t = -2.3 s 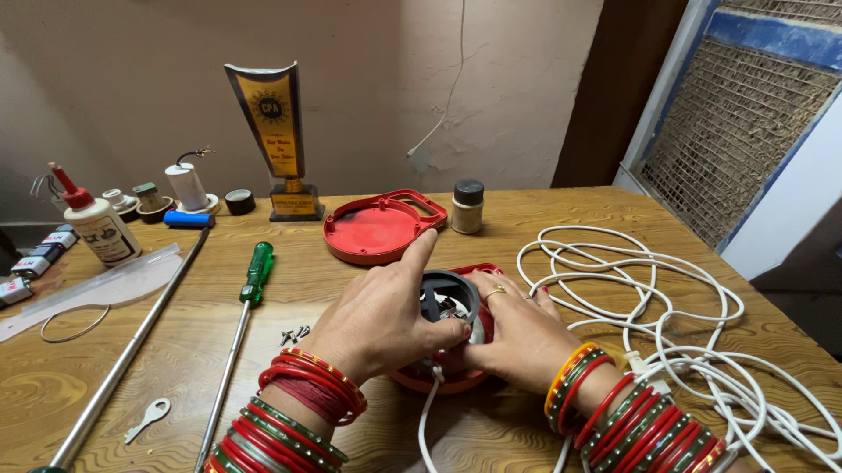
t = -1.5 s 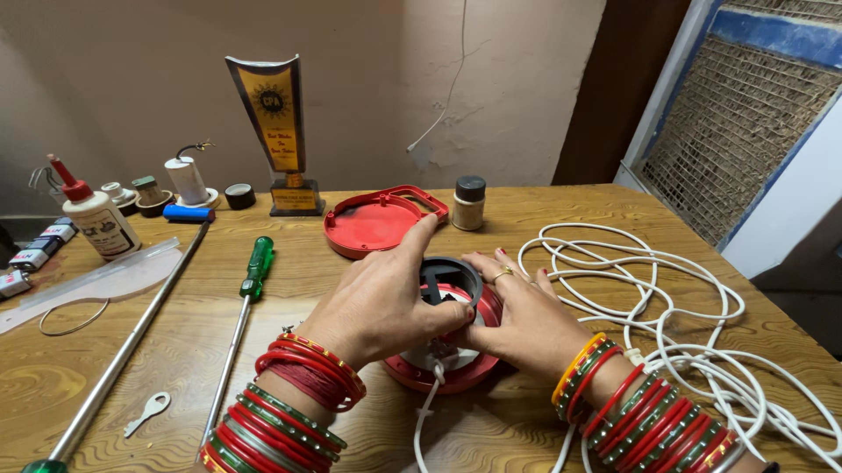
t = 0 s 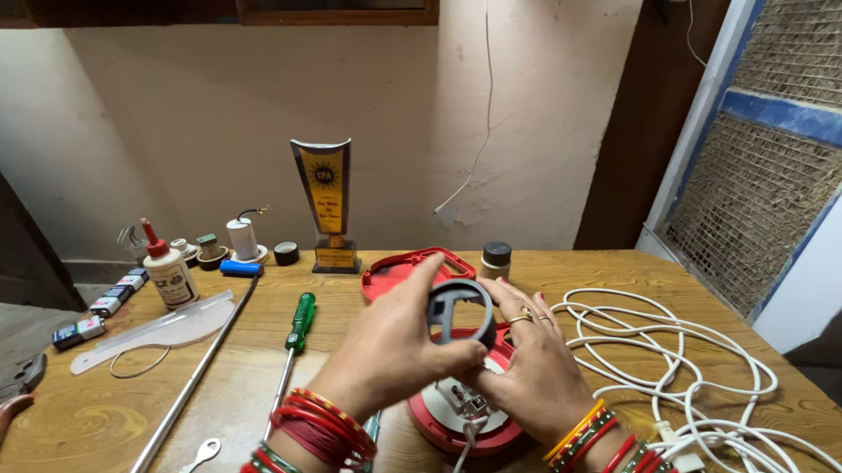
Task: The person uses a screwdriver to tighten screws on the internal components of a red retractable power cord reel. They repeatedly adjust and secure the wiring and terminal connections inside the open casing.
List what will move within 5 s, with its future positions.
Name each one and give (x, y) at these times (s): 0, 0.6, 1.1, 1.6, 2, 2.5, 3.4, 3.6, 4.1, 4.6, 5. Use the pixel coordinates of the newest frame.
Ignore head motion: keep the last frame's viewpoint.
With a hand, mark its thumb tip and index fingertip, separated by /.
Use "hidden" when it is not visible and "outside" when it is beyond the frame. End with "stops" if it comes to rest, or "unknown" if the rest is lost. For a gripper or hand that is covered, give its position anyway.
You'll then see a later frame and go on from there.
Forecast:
black round plastic socket cover: (459, 315) (347, 302) (347, 317) (342, 332) stops
clear-handled tester screwdriver: (375, 427) (375, 427) (375, 427) (375, 427) (375, 427) (358, 448) (402, 352) (408, 356) (412, 366) (410, 367) (383, 360)
red cord reel casing with white terminal block: (464, 397) (464, 385) (469, 390) (469, 390) (471, 388) (469, 389) (471, 389) (481, 397) (486, 401) (485, 405) (480, 407)
left hand: (476, 354)/(432, 253) (365, 324)/(319, 254) (367, 335)/(319, 280) (382, 310)/(350, 263) (384, 391)/(372, 382) (371, 391)/(366, 359) (412, 357)/(402, 348) (419, 361)/(411, 354) (418, 377)/(414, 366) (420, 383)/(414, 369) (387, 363)/(393, 345)
right hand: (455, 368)/(483, 280) (472, 358)/(485, 293) (482, 362)/(492, 298) (513, 347)/(518, 318) (511, 364)/(511, 338) (515, 364)/(511, 329) (533, 364)/(529, 322) (531, 361)/(525, 322) (524, 360)/(517, 319) (517, 354)/(506, 317) (497, 371)/(488, 334)

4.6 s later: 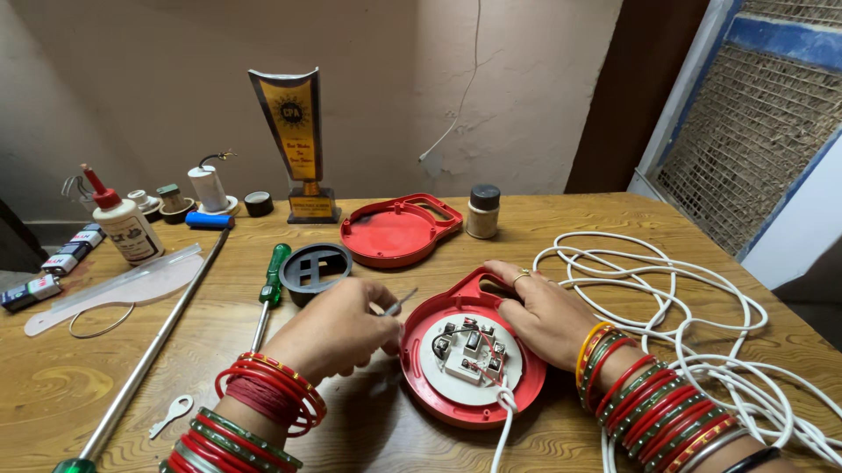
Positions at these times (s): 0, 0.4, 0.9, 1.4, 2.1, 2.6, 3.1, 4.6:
clear-handled tester screwdriver: (392, 310) (363, 300) (358, 321) (363, 306) (367, 317) (376, 321) (386, 340) (391, 342)
left hand: (405, 331)/(399, 318) (370, 311)/(377, 295) (363, 324)/(369, 312) (366, 306)/(360, 288) (375, 313)/(365, 297) (386, 302)/(370, 310) (405, 323)/(379, 350) (402, 326)/(380, 350)
right hand: (506, 303)/(494, 266) (485, 319)/(475, 283) (471, 357)/(469, 314) (462, 380)/(467, 319) stops

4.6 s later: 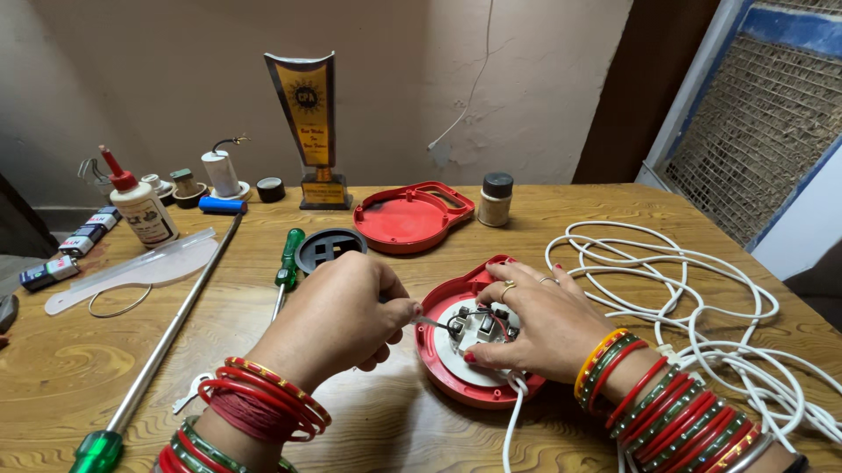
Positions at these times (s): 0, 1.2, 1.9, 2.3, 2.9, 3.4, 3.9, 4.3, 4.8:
clear-handled tester screwdriver: (414, 318) (404, 313) (403, 311) (395, 314) (394, 314) (404, 312) (391, 317) (400, 315) (405, 312)
left hand: (420, 306)/(397, 330) (410, 305)/(393, 322) (405, 297)/(393, 319) (394, 300)/(385, 320) (392, 299)/(386, 319) (408, 297)/(395, 320) (385, 300)/(384, 320) (404, 300)/(391, 323) (407, 298)/(389, 323)

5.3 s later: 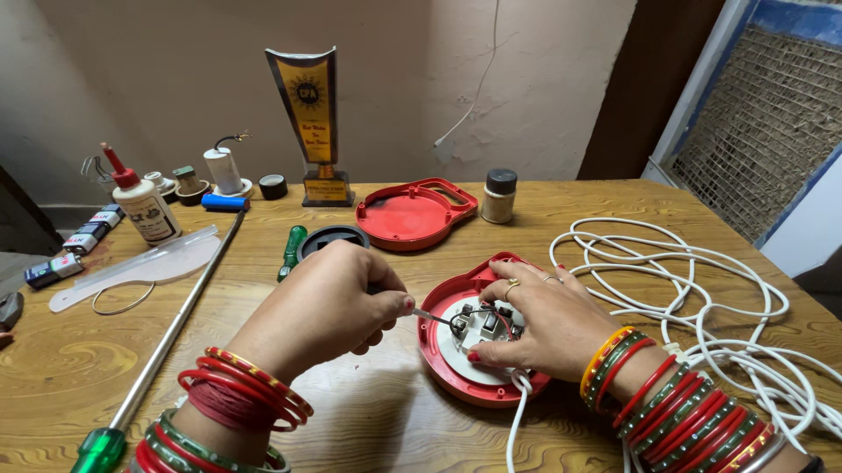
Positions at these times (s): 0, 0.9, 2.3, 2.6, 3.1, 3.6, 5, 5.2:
clear-handled tester screwdriver: (412, 310) (401, 313) (388, 318) (391, 318) (391, 270) (438, 263) (525, 259) (524, 259)
left hand: (409, 299)/(396, 318) (405, 302)/(392, 321) (379, 308)/(376, 326) (388, 303)/(381, 325) (391, 261)/(388, 265) (470, 277)/(461, 261) (421, 327)/(414, 309) (420, 328)/(415, 308)
right hand: (475, 358)/(483, 301) (476, 358)/(483, 299) (476, 359)/(482, 299) (476, 360)/(482, 300) (469, 349)/(479, 289) (484, 286)/(459, 248) (519, 260)/(527, 246) (516, 262)/(522, 248)

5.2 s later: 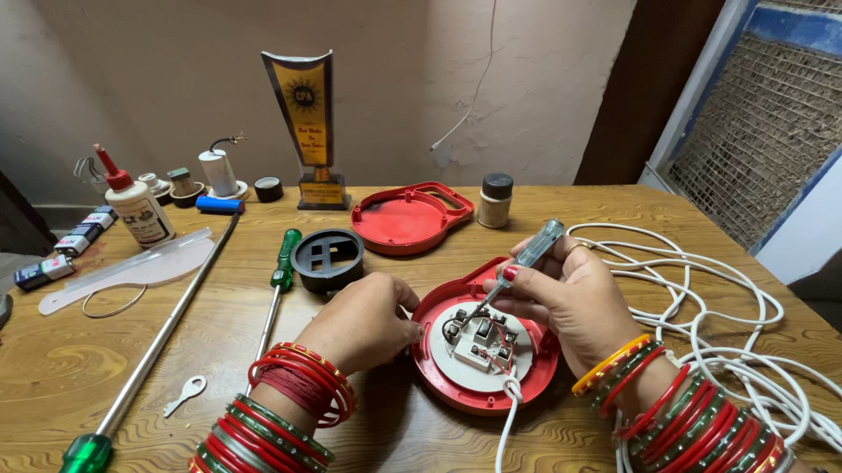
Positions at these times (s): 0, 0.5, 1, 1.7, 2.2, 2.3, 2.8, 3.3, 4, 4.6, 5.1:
clear-handled tester screwdriver: (521, 265) (514, 267) (502, 270) (520, 275) (518, 271) (517, 271) (517, 271) (521, 276) (541, 261) (504, 244) (488, 246)
left hand: (416, 333)/(411, 313) (416, 333)/(411, 312) (418, 334)/(411, 311) (417, 332)/(414, 315) (417, 332)/(414, 312) (416, 332)/(413, 312) (417, 331)/(412, 309) (415, 329)/(412, 308) (413, 329)/(407, 309) (471, 262)/(472, 235) (497, 253)/(492, 232)
right hand: (513, 268)/(519, 254) (505, 275)/(511, 252) (491, 281)/(494, 257) (518, 273)/(520, 264) (513, 274)/(512, 257) (509, 276)/(509, 258) (507, 276)/(510, 262) (518, 272)/(518, 265) (538, 261)/(538, 249) (494, 264)/(485, 235) (484, 266)/(473, 227)

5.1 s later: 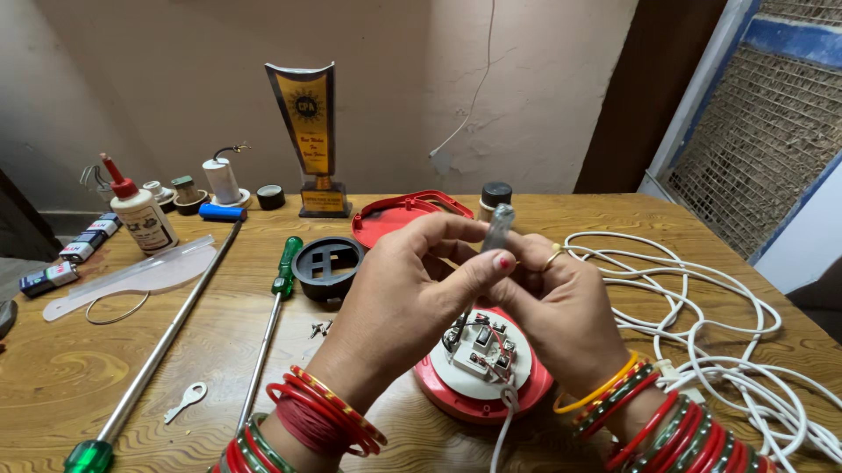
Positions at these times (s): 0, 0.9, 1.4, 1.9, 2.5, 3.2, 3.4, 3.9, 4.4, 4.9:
clear-handled tester screwdriver: (489, 255) (382, 252) (405, 265) (417, 277) (395, 326) (396, 332) (395, 345) (391, 326) (386, 307) (385, 308)
left hand: (499, 262)/(493, 241) (375, 227)/(367, 223) (400, 245)/(392, 243) (419, 258)/(407, 255) (390, 340)/(365, 326) (388, 352)/(372, 342) (383, 377)/(366, 361) (373, 353)/(356, 341) (374, 331)/(358, 327) (386, 319)/(368, 316)
right hand: (485, 274)/(474, 236) (479, 314)/(473, 299) (477, 331)/(467, 308) (477, 334)/(468, 310) (474, 332)/(470, 309) (474, 331)/(470, 311) (475, 332)/(472, 313) (474, 331)/(471, 311) (471, 321)/(477, 313) (480, 311)/(479, 308)

